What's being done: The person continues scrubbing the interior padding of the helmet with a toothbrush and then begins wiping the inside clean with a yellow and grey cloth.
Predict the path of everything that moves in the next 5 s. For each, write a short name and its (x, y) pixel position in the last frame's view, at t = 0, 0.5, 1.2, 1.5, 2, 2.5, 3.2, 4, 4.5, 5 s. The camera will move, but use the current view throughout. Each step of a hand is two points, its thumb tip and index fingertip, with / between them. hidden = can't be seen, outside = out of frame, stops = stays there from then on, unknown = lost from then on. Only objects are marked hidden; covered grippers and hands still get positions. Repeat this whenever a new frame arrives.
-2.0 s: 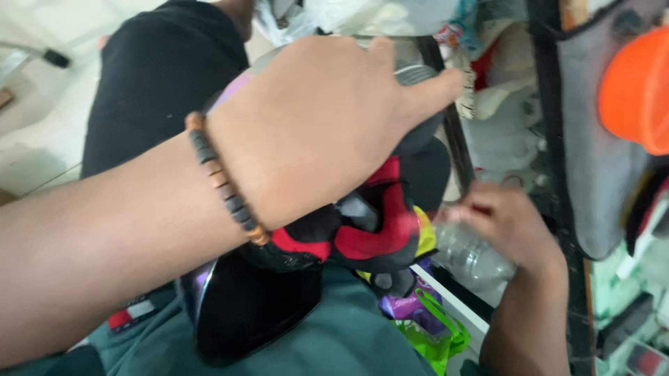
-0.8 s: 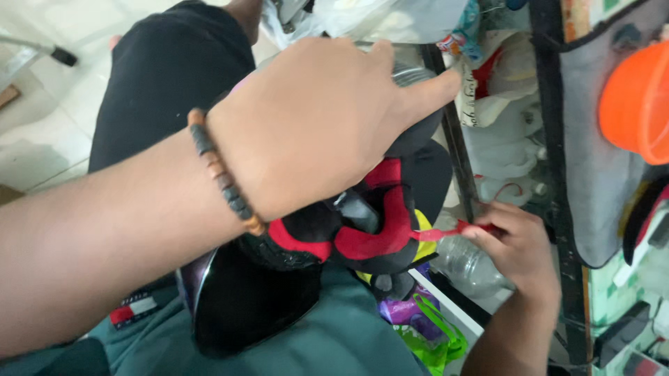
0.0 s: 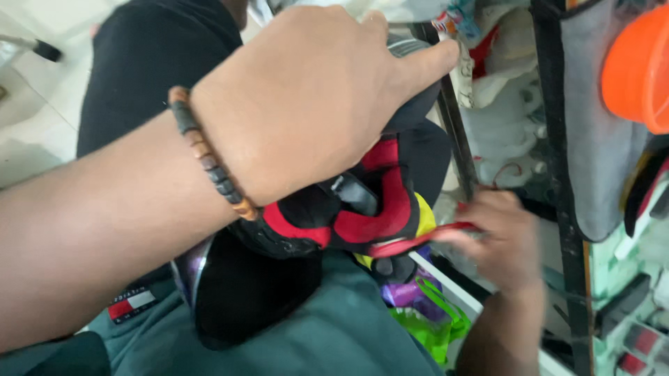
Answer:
black helmet with red padding: (314, 190) (339, 165) (325, 181) (315, 187) (325, 195) (318, 193) (312, 178) (324, 173) (318, 185) (313, 174)
red toothbrush: (429, 237) outside (633, 167) stops
yellow and grey cloth: (420, 228) (420, 228) (404, 255) (374, 240) (399, 161) (334, 233) (505, 116) (461, 107) (420, 170) (511, 98)
left hand: (360, 83)/(447, 43) (362, 137)/(415, 48) (357, 139)/(437, 40) (365, 142)/(446, 51) (361, 87)/(412, 76) (364, 112)/(408, 109) (354, 92)/(419, 62) (373, 92)/(449, 45) (372, 93)/(473, 60) (374, 92)/(466, 47)
right hand: (440, 244)/(463, 235) (653, 212)/(652, 200) (436, 268)/(420, 244) (394, 271)/(386, 239) (395, 174)/(401, 164) (337, 285)/(326, 245) (506, 153)/(538, 158) (450, 147)/(459, 98) (429, 188)/(424, 176) (510, 125)/(536, 102)

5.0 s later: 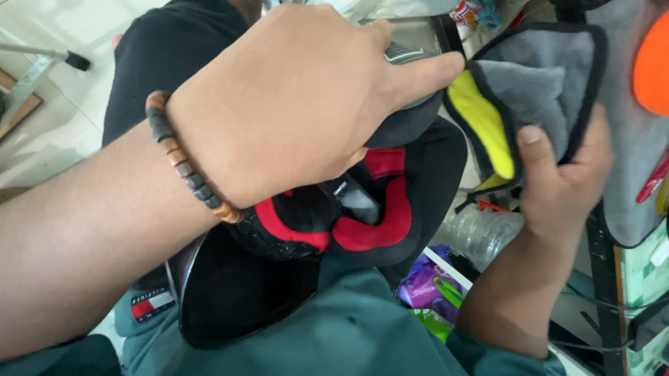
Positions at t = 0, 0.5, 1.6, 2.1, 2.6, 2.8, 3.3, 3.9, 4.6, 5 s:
black helmet with red padding: (308, 190) (310, 203) (360, 171) (354, 177) (342, 172) (327, 180) (331, 193) (323, 197) (309, 218) (287, 197)
yellow and grey cloth: (523, 102) (441, 187) (443, 220) (443, 220) (443, 220) (433, 217) (480, 83) (404, 164) (364, 230) (308, 233)
left hand: (369, 106)/(465, 57) (363, 100)/(467, 69) (349, 161)/(437, 60) (351, 158)/(422, 71) (356, 156)/(441, 60) (357, 154)/(448, 52) (368, 158)/(459, 71) (372, 120)/(467, 61) (366, 105)/(456, 90) (332, 71)/(461, 68)
right hand: (522, 131)/(552, 104) (457, 204)/(465, 205) (425, 157)/(428, 151) (422, 149)/(433, 142) (431, 183)/(434, 173) (409, 257)/(413, 216) (461, 134)/(499, 92) (417, 189)/(426, 174) (332, 210)/(335, 179) (305, 178)/(288, 169)

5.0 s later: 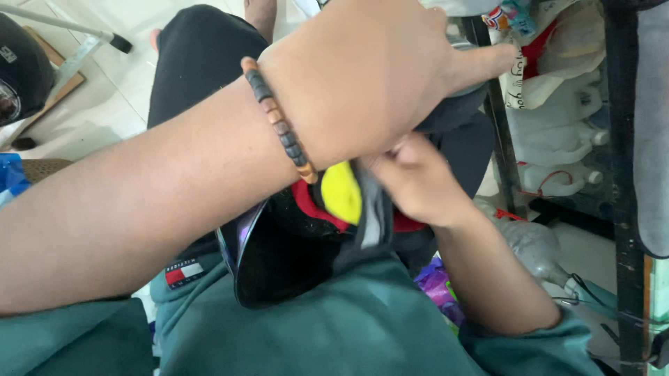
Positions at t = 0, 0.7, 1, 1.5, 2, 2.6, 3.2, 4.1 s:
black helmet with red padding: (340, 167) (338, 152) (345, 158) (352, 169) (351, 168) (346, 163) (347, 142) (413, 163)
yellow and grey cloth: (355, 204) (305, 196) (306, 236) (333, 243) (351, 214) (341, 204) (289, 186) (474, 64)
left hand: (397, 48)/(523, 49) (400, 104)/(497, 25) (388, 57)/(511, 28) (398, 61)/(506, 34) (400, 52)/(502, 23) (400, 83)/(498, 26) (486, 110)/(484, 11) (434, 138)/(411, 42)
right hand: (355, 153)/(337, 144) (307, 245)/(277, 218) (344, 249)/(317, 220) (389, 280)/(347, 254) (380, 260)/(376, 237) (356, 230)/(363, 217) (308, 215)/(298, 142) (434, 92)/(457, 14)

